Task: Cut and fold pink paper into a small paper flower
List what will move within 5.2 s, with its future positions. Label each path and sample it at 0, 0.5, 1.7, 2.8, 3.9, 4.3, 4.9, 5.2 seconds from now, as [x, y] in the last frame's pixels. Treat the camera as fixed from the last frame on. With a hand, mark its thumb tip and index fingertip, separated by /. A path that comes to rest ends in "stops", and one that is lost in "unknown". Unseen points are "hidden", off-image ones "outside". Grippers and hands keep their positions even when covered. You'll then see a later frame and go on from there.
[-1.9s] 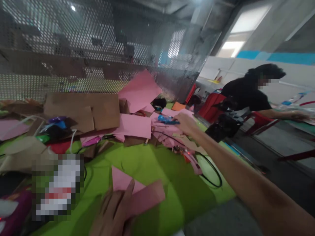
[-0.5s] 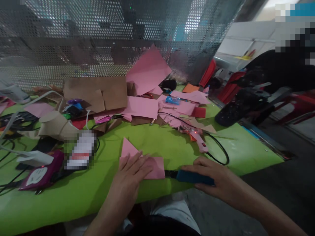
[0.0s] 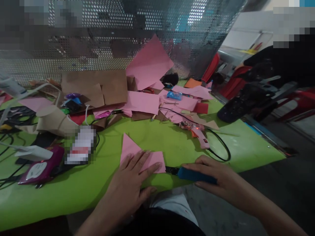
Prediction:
pink folded paper sheet: [141, 157] hidden [146, 161] [146, 159] [147, 156] [145, 158] stops
blue utility knife: [193, 175] [189, 178] [198, 167] [191, 176] [181, 181] [173, 181] [164, 190] [167, 189]
right hand: [195, 180]/[182, 167] [193, 183]/[179, 169] [202, 173]/[192, 158] [195, 180]/[183, 166] [183, 185]/[170, 171] [178, 185]/[166, 171] [170, 193]/[158, 179] [172, 193]/[159, 179]

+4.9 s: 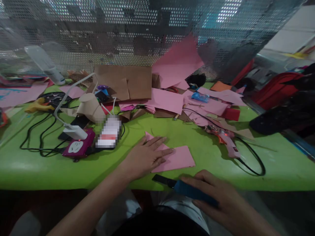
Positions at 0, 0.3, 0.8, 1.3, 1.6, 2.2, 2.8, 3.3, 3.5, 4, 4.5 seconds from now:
pink folded paper sheet: [168, 156] [168, 156] [165, 158] [166, 158] [169, 158] [170, 160] [170, 163] [171, 164] [168, 163] [167, 143] [164, 124]
blue utility knife: [190, 191] [193, 191] [232, 182] [206, 183] [189, 187] [184, 188] [208, 159] [198, 92] [196, 96] [201, 99] [201, 99]
left hand: [168, 160]/[175, 150] [168, 162]/[173, 145] [164, 160]/[167, 152] [164, 149]/[165, 149] [166, 149]/[170, 145] [168, 152]/[168, 153] [166, 151]/[170, 150] [171, 161]/[174, 150] [168, 157]/[167, 152] [174, 127]/[165, 133] [162, 111]/[160, 117]
right hand: [194, 196]/[181, 179] [197, 197]/[184, 180] [233, 189]/[224, 168] [209, 189]/[198, 170] [193, 193]/[180, 175] [188, 194]/[176, 176] [208, 166]/[198, 147] [195, 96]/[197, 92] [194, 96]/[195, 92] [182, 112]/[185, 115] unknown

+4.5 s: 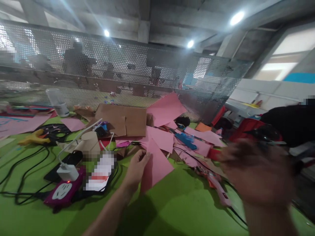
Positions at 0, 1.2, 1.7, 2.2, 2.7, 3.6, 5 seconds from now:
pink folded paper sheet: [155, 165] [155, 158] [156, 160] [161, 157] [156, 167] [154, 203] [155, 196]
left hand: [152, 152]/[151, 158] [153, 152]/[152, 154] [152, 154]/[152, 157] [158, 175]/[154, 151] [143, 171]/[147, 173] outside/[147, 209] [136, 198]/[134, 200]

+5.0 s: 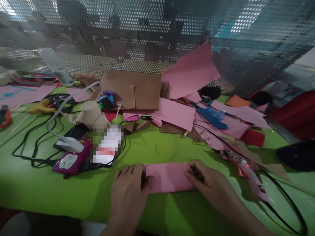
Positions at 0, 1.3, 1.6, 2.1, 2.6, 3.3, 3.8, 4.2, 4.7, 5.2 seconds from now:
pink folded paper sheet: [168, 178] [167, 179] [168, 178] [168, 178] [169, 177] [167, 181] [169, 181] [166, 181] [169, 189] [176, 198]
left hand: [147, 176]/[144, 178] [147, 176]/[143, 172] [146, 176]/[152, 173] [161, 222]/[173, 188] [163, 227]/[169, 189] [140, 222]/[153, 196] [136, 223]/[143, 206] [134, 201]/[141, 180] [132, 195]/[153, 172] [147, 209]/[158, 211]
right hand: [186, 172]/[190, 175] [188, 175]/[187, 178] [187, 175]/[186, 177] [185, 174]/[185, 175] outside/[161, 201] [194, 225]/[183, 196] [193, 205]/[189, 182] [172, 187]/[164, 163] [188, 179]/[185, 188] [199, 190]/[191, 192]

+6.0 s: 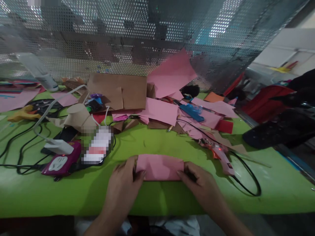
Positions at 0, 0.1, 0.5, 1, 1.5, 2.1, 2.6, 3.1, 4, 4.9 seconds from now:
pink folded paper sheet: [160, 168] [159, 168] [159, 170] [158, 169] [159, 170] [159, 169] [157, 169] [158, 169] [158, 169] [166, 110]
left hand: [139, 170]/[139, 163] [138, 171]/[138, 152] [140, 174]/[143, 166] [139, 172]/[142, 165] [139, 172]/[141, 166] [139, 173]/[144, 163] [150, 196]/[161, 178] [146, 205]/[156, 181] [130, 202]/[142, 181] [140, 137]/[129, 121]
right hand: [179, 171]/[181, 173] [179, 170]/[176, 160] [179, 177]/[171, 174] [179, 173]/[171, 168] [181, 172]/[171, 167] [178, 172]/[171, 167] [179, 173]/[171, 165] [180, 203]/[168, 182] [182, 177]/[179, 162] [183, 123]/[183, 128]

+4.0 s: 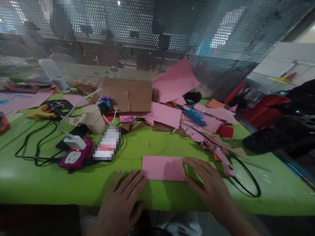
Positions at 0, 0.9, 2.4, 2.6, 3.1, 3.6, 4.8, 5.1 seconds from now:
pink folded paper sheet: [163, 168] [173, 113] [168, 141] [169, 141] [169, 140] [169, 140] [166, 142] [167, 143]
left hand: [137, 197]/[149, 177] [149, 136]/[138, 122] [166, 139]/[164, 137] [165, 140]/[164, 135] [160, 137]/[161, 134] [158, 135]/[159, 130] [165, 136]/[164, 141] [163, 135]/[160, 143]
right hand: [186, 175]/[182, 162] [188, 125]/[188, 129] [181, 130]/[180, 126] [182, 131]/[182, 126] [180, 132]/[182, 129] [183, 131]/[184, 126] [171, 134]/[170, 130] [171, 134]/[171, 131]

